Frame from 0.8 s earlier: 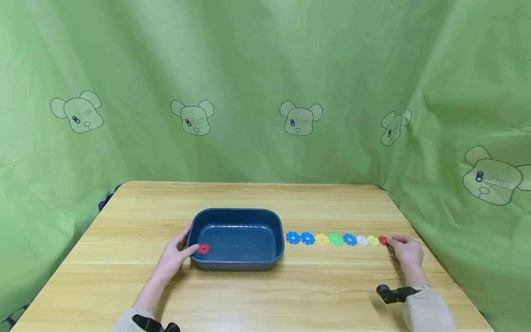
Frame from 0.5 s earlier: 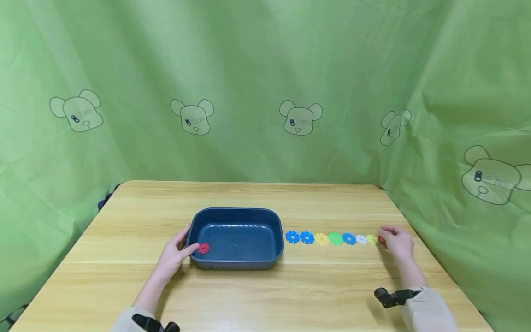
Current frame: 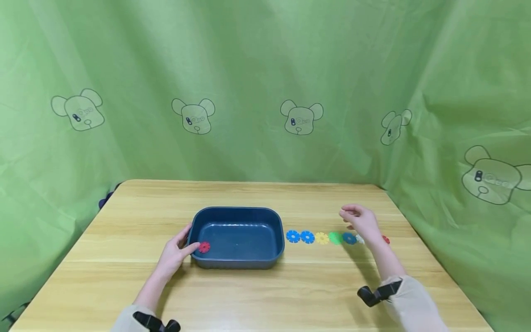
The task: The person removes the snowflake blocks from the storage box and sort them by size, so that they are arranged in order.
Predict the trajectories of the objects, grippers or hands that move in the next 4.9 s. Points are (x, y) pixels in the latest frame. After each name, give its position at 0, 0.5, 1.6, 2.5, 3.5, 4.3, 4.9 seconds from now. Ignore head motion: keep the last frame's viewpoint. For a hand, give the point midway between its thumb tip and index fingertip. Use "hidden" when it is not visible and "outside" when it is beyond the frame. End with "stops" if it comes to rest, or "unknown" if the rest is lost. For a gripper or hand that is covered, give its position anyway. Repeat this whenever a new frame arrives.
red snowflake block: (204, 247) (204, 247) (204, 247) (204, 247) (212, 245) (244, 227) (280, 225)
right hand: (353, 209) (310, 205) (229, 226) (217, 241) (227, 241) (259, 224) (294, 222)

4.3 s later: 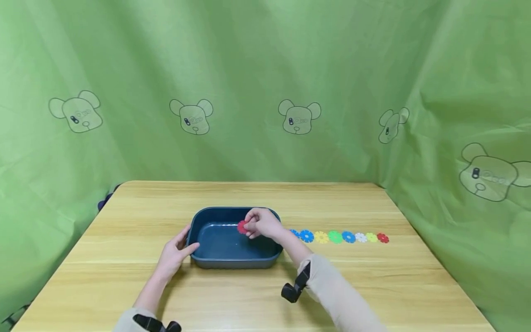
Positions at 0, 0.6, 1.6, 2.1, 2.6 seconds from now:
red snowflake block: (243, 227) (279, 224) (355, 230) (389, 234) (395, 237)
right hand: (258, 224) (293, 222) (368, 229) (401, 233) (407, 237)

